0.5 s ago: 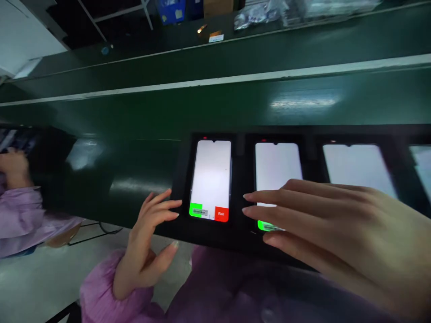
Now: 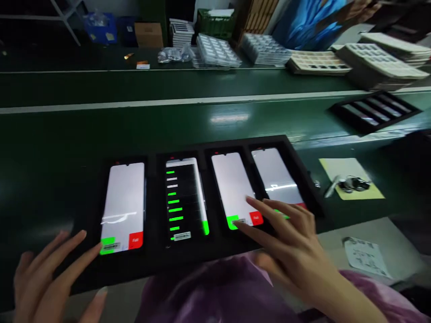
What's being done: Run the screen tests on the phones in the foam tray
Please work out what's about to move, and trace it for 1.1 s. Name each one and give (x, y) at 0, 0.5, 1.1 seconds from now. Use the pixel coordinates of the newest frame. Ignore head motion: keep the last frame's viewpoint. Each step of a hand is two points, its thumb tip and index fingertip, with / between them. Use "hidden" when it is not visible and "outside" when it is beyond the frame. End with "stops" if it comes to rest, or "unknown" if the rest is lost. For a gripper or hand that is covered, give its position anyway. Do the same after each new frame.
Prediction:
left hand: (98, 276)/(96, 246) (160, 240)/(160, 209) (182, 203)/(168, 176)
right hand: (259, 255)/(245, 230) (315, 214)/(291, 202) (251, 187)/(247, 164)

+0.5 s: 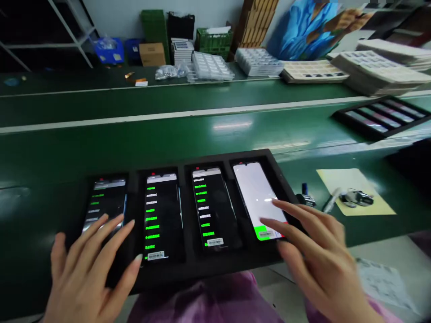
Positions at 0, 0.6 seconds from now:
left hand: (134, 259)/(133, 228) (159, 221)/(147, 193)
right hand: (287, 238)/(264, 224) (222, 207)/(222, 182)

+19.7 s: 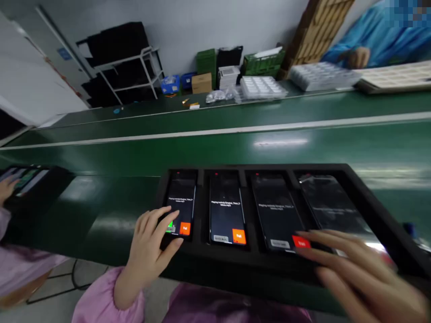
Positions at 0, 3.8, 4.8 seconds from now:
left hand: (169, 233)/(171, 214) (172, 196)/(175, 186) (210, 198)/(216, 187)

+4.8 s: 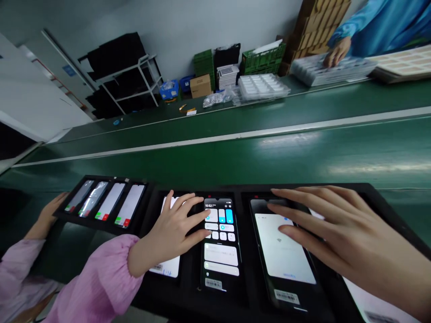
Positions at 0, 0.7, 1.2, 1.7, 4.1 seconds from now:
black foam tray with four phones: (249, 249) (249, 249) (249, 249) (239, 188) (296, 155)
left hand: (204, 228)/(210, 213) (211, 230)/(215, 209) (212, 236)/(216, 207) (159, 216)/(148, 189) (287, 233)/(311, 231)
right hand: (284, 228)/(267, 211) (329, 309)/(294, 276) outside/(334, 289) unknown

